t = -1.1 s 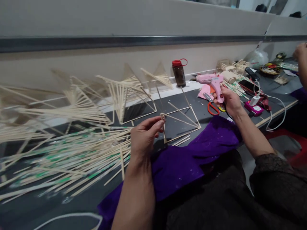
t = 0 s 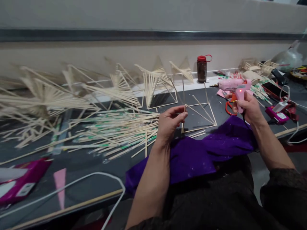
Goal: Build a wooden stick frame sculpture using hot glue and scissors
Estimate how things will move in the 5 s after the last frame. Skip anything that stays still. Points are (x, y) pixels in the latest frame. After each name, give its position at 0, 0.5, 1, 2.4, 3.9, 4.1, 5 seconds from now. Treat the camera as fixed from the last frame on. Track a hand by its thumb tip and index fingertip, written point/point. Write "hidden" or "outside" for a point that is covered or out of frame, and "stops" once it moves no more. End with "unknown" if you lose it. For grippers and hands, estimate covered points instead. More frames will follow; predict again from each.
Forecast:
pink hot glue gun: (237, 89) (217, 102) (222, 94) (230, 87) (221, 82) (220, 84) (219, 88)
left hand: (188, 113)/(186, 108) (187, 112)/(186, 110) (176, 106)/(177, 108) (196, 105)/(200, 100) (203, 95)/(202, 95) (204, 96)/(200, 97) (203, 95)/(200, 94)
right hand: (235, 102)/(234, 96) (216, 116)/(215, 106) (221, 107)/(222, 100) (227, 98)/(227, 92) (218, 88)/(218, 86) (217, 91)/(217, 89) (217, 94)/(218, 92)

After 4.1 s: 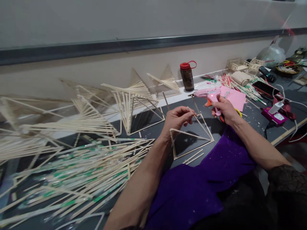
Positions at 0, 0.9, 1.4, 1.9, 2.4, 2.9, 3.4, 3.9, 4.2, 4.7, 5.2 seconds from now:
left hand: (196, 113)/(192, 114) (195, 112)/(191, 111) (193, 108)/(189, 111) (194, 107)/(187, 107) (195, 106)/(191, 102) stops
right hand: (210, 104)/(210, 100) (210, 108)/(211, 104) (210, 108)/(211, 104) (210, 108)/(210, 104) (210, 108)/(210, 104) (215, 105)/(216, 101) (215, 107)/(215, 103) stops

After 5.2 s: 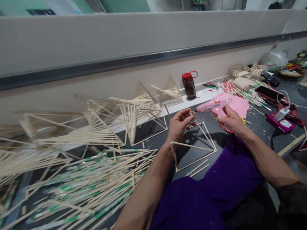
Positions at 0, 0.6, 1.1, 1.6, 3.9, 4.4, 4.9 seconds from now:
pink hot glue gun: (216, 106) (216, 106) (216, 106) (216, 105) (242, 106) (246, 107) (245, 107)
right hand: (216, 118)/(218, 114) (216, 118)/(218, 115) (217, 117)/(218, 114) (217, 116)/(218, 112) (246, 108)/(248, 110) (250, 116)/(250, 116) (250, 115)/(250, 117)

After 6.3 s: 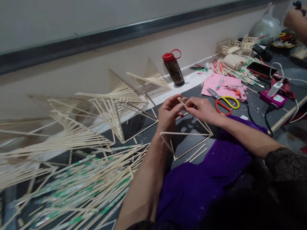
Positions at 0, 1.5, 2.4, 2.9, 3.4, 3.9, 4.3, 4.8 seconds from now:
left hand: (185, 105)/(181, 96) (185, 101)/(183, 100) (184, 100)/(184, 100) (183, 101)/(182, 96) (183, 98)/(183, 97) stops

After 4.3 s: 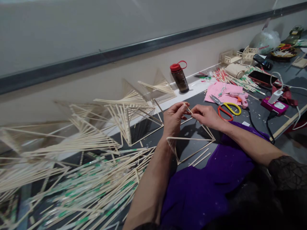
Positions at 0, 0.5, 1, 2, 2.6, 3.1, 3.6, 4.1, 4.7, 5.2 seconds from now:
square-based wooden stick frame: (189, 137) (189, 137) (188, 137) (189, 136) (191, 135) (191, 135) (191, 135) (191, 135) (193, 131) (192, 133)
left hand: (187, 105)/(187, 105) (188, 104)/(187, 103) (187, 106)/(186, 101) (183, 104)/(184, 102) (174, 115)/(177, 115) (125, 135)/(125, 148) (121, 124)/(135, 132) (144, 134)/(145, 129) (148, 138)/(151, 133) (154, 127)/(146, 116)
right hand: (192, 115)/(191, 116) (193, 116)/(193, 118) (193, 117)/(194, 119) (199, 109)/(199, 114) (203, 108)/(204, 111) (206, 100)/(208, 104) (193, 100)/(196, 104) (163, 103)/(169, 108) (146, 110)/(144, 108) (146, 112)/(147, 114)

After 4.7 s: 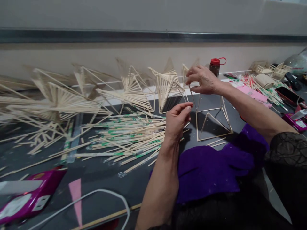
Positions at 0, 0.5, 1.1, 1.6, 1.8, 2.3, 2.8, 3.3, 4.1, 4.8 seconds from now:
left hand: (192, 107)/(192, 105) (196, 101)/(191, 91) (195, 95)/(191, 96) (198, 98)/(194, 98) (197, 98)/(194, 98) (197, 99)/(196, 94) (199, 101)/(200, 98) (199, 104)/(202, 100) (205, 109)/(208, 106) (204, 113)/(209, 111)
right hand: (189, 87)/(187, 86) (191, 88)/(189, 90) (197, 90)/(196, 87) (201, 90)/(199, 84) (207, 94)/(206, 89) (210, 112)/(206, 111) (207, 115)/(205, 115) stops

